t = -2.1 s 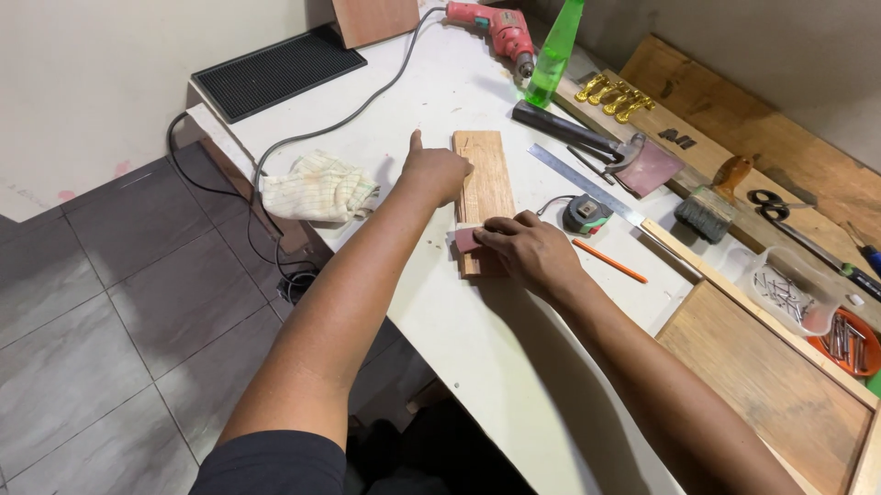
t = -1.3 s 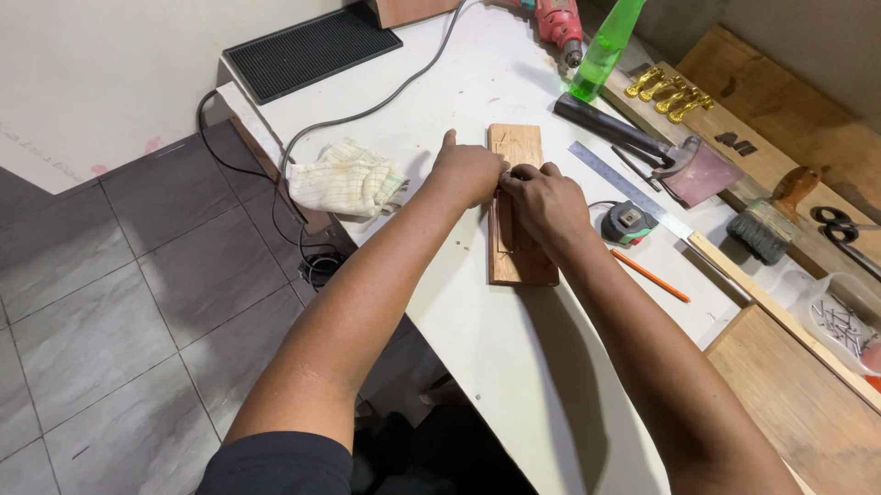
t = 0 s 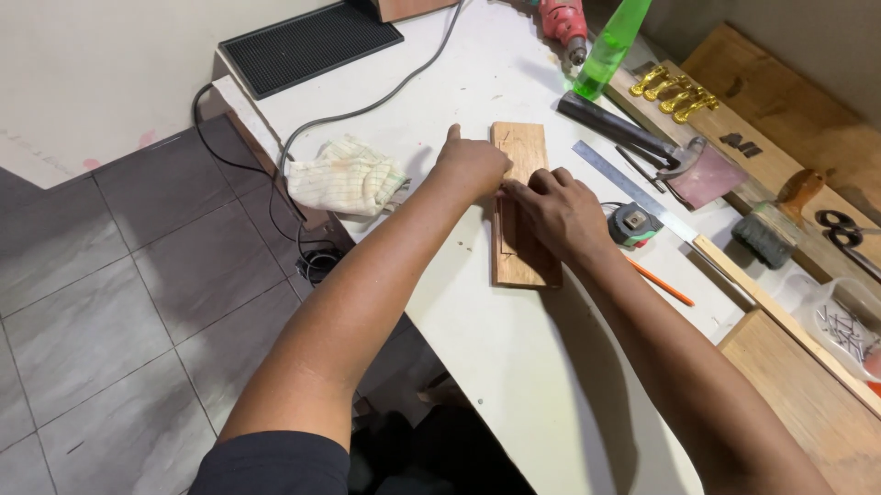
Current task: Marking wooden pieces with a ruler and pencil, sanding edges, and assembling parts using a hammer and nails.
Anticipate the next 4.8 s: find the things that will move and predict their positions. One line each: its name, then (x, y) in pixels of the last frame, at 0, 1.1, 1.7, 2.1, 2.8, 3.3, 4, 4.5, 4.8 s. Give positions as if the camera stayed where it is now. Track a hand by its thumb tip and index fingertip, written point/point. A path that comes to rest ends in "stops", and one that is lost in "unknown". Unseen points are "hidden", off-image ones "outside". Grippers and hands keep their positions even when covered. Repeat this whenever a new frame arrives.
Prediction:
maroon sandpaper piece: (508, 187) (515, 211) (515, 202) (517, 241) (516, 179) (513, 230) (524, 178) (521, 197) (517, 190)
short thin wooden strip: (507, 209) (509, 194) (507, 218) (505, 204) (509, 211) (506, 199) (509, 223) (508, 191) (506, 193)
left hand: (501, 190)/(498, 175) (478, 177)/(508, 172) (487, 182)/(502, 180) (480, 175)/(510, 174) (510, 173)/(509, 174) (485, 170)/(517, 155) (508, 215)/(509, 165) (511, 221)/(478, 178) (511, 222)/(479, 181)
right hand: (529, 205)/(507, 184) (534, 232)/(510, 219) (528, 223)/(505, 212) (537, 267)/(509, 252) (525, 194)/(504, 184) (530, 255)/(504, 242) (522, 193)/(512, 189) (531, 219)/(514, 209) (525, 211)/(508, 199)

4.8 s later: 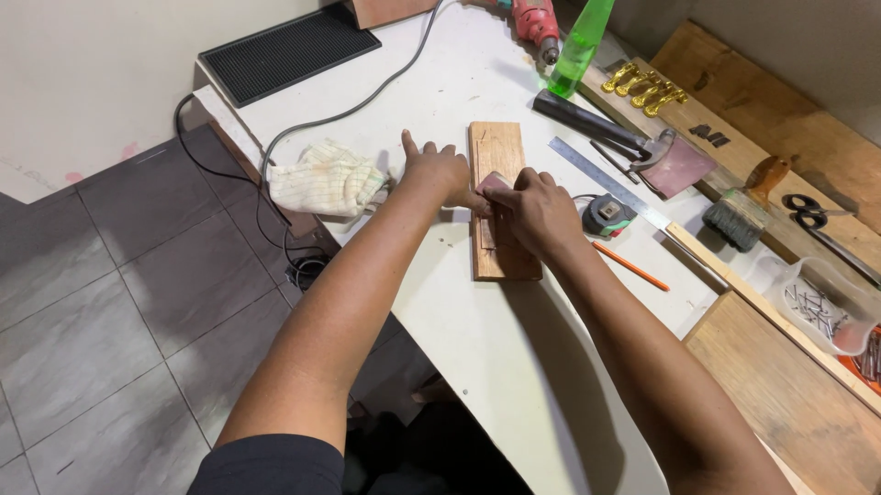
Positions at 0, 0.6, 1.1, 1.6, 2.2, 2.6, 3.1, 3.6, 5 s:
maroon sandpaper piece: (493, 186) (485, 147) (493, 178) (491, 170) (487, 160) (495, 187) (487, 149) (489, 171) (493, 183)
short thin wooden strip: (483, 190) (485, 193) (488, 200) stops
left hand: (490, 218)/(457, 180) (483, 218)/(460, 178) (485, 214)/(460, 172) (487, 214)/(459, 169) (491, 217)/(463, 162) (487, 216)/(460, 170) (487, 217)/(461, 166) (491, 218)/(461, 163) (485, 217)/(461, 158)
right hand: (502, 205)/(485, 195) (492, 167)/(476, 154) (489, 209)/(481, 189) (480, 205)/(486, 172) (478, 193)/(486, 175) (489, 208)/(490, 196) (489, 174)/(478, 156) (485, 200)/(490, 187) (497, 206)/(485, 192)

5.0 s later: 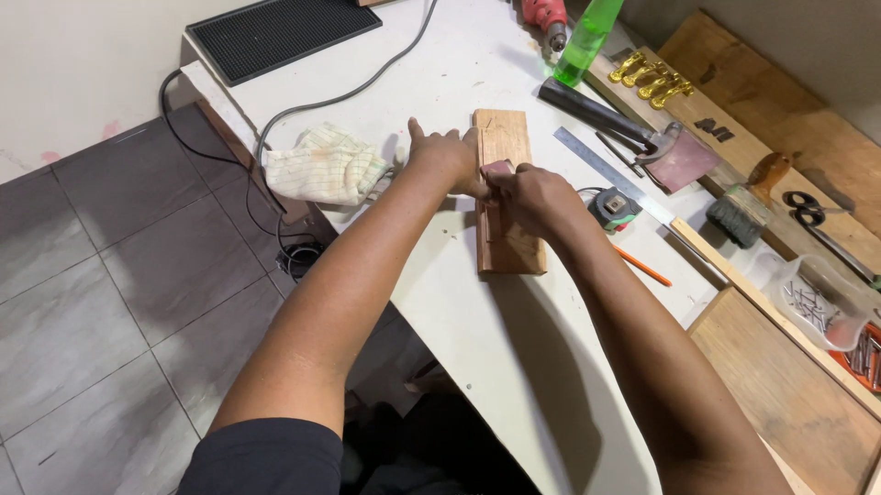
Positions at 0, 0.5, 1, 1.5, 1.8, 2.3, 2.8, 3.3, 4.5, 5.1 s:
maroon sandpaper piece: (497, 170) (494, 164) (493, 174) (499, 224) (492, 180) (491, 177) (493, 224) (496, 153) (448, 225) (448, 225)
short thin wooden strip: (491, 193) (488, 195) (490, 200) (488, 192) (494, 200) (493, 201) (491, 187) (490, 187) (443, 206) (496, 192)
left hand: (487, 205)/(464, 145) (475, 172)/(488, 146) (465, 167)/(475, 159) (472, 156)/(480, 154) (472, 154)/(482, 153) (472, 160)/(488, 150) (463, 150)/(493, 139) (472, 146)/(481, 149) (432, 213)/(432, 203) (490, 195)/(482, 183)
right hand: (500, 194)/(488, 180) (502, 182)/(487, 173) (507, 195)/(487, 185) (527, 249)/(491, 234) (516, 199)/(485, 189) (506, 198)/(484, 187) (516, 244)/(489, 234) (508, 170)/(486, 157) (461, 210)/(464, 201) (494, 204)/(507, 187)

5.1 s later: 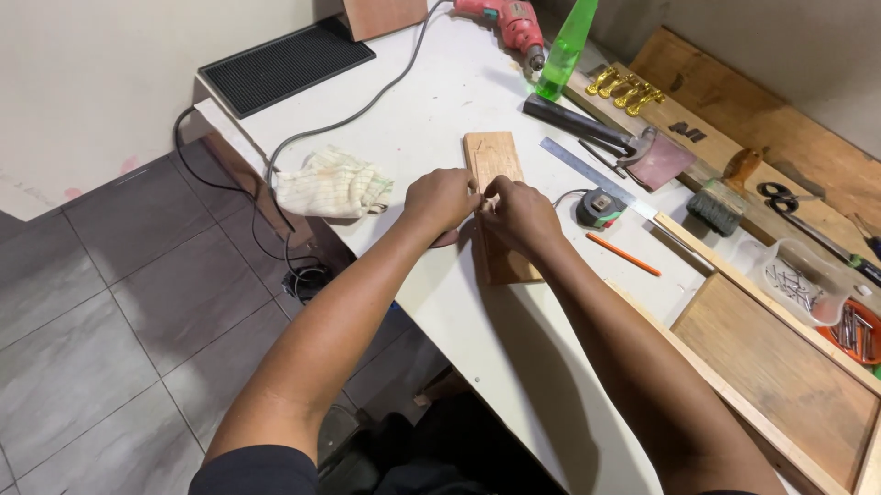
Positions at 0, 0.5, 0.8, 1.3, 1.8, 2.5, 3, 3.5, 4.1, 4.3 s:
short thin wooden strip: (483, 201) (498, 187) (499, 187) (496, 183) (490, 189) (490, 189) (503, 176) (515, 164) (502, 168) (486, 164)
cream cloth rag: (332, 186) (332, 186) (332, 186) (332, 186) (376, 187) (361, 163) (510, 149) (485, 170) (564, 131) (487, 152)
left hand: (478, 204)/(470, 193) (485, 184)/(492, 168) (482, 190)/(482, 185) (483, 192)/(480, 187) (371, 188)/(370, 175) (368, 177)/(355, 145) (496, 165)/(476, 138) (467, 186)/(465, 173) (458, 188)/(468, 185) (462, 178)/(472, 173)
right hand: (483, 212)/(494, 196) (514, 194)/(509, 186) (514, 195)/(510, 186) (510, 191)/(506, 185) (391, 198)/(384, 174) (380, 151)/(385, 142) (518, 162)/(515, 133) (476, 194)/(481, 152) (564, 156)/(563, 123) (498, 182)/(486, 151)

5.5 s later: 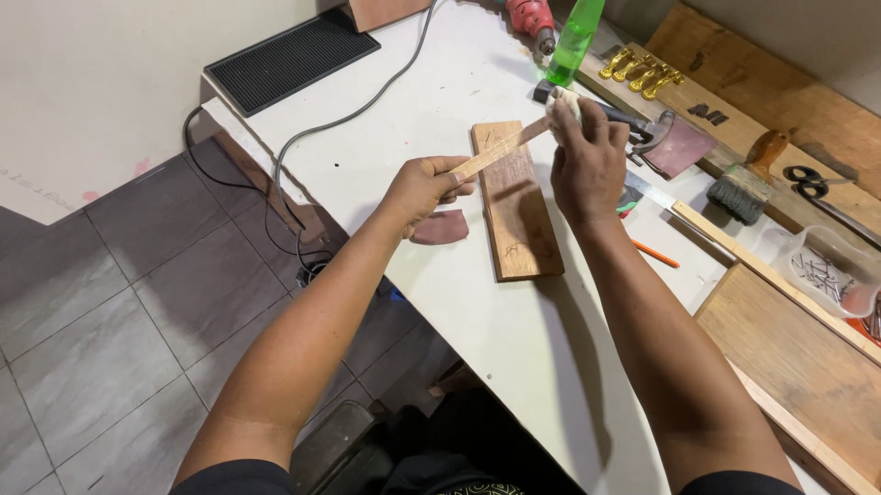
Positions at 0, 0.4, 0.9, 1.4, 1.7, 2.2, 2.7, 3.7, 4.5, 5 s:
short thin wooden strip: (498, 150) (488, 157) (473, 143) (479, 164) (483, 173) (475, 168) (504, 169) (390, 206) (390, 206) (406, 190)
cream cloth rag: (563, 104) (513, 134) (483, 175) (502, 134) (518, 125) (491, 142) (525, 146) (469, 127) (366, 157) (358, 165)
left hand: (463, 175)/(471, 163) (458, 172)/(469, 163) (461, 129)/(436, 94) (477, 153)/(484, 157) (485, 171)/(496, 166) (477, 179)/(473, 171) (491, 192)/(496, 170) (462, 138)/(460, 125) (349, 135)/(328, 115) (401, 188)/(400, 180)
right hand: (566, 135)/(554, 104) (528, 163)/(504, 134) (489, 174)/(497, 173) (507, 165)/(513, 142) (531, 155)/(515, 131) (500, 184)/(481, 154) (533, 175)/(521, 155) (476, 122)/(474, 113) (380, 164)/(396, 140) (414, 204)/(419, 194)

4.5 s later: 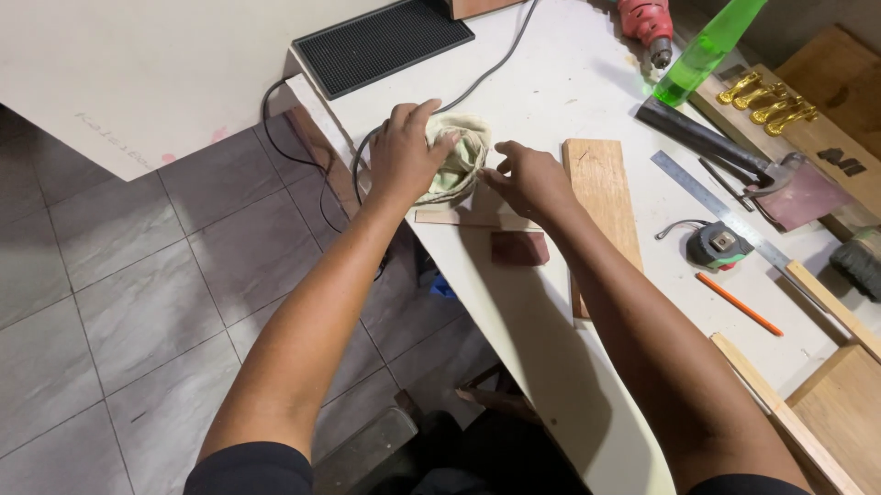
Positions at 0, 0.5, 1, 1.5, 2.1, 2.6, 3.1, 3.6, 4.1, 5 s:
short thin wooden strip: (475, 219) (498, 203) (596, 214) (817, 327) outside outside outside outside outside outside
wooden frame with plywood panel: (843, 406) (843, 406) (843, 406) (843, 406) (843, 406) (843, 406) (843, 406) (867, 477) (853, 471) (867, 470)
left hand: (455, 139)/(436, 114) (502, 205)/(501, 195) (598, 233)/(598, 214) (816, 345)/(821, 327) outside outside outside outside outside outside
right hand: (480, 174)/(500, 150) (508, 221)/(514, 211) (616, 237)/(615, 217) (838, 357)/(846, 342) outside outside outside outside outside outside

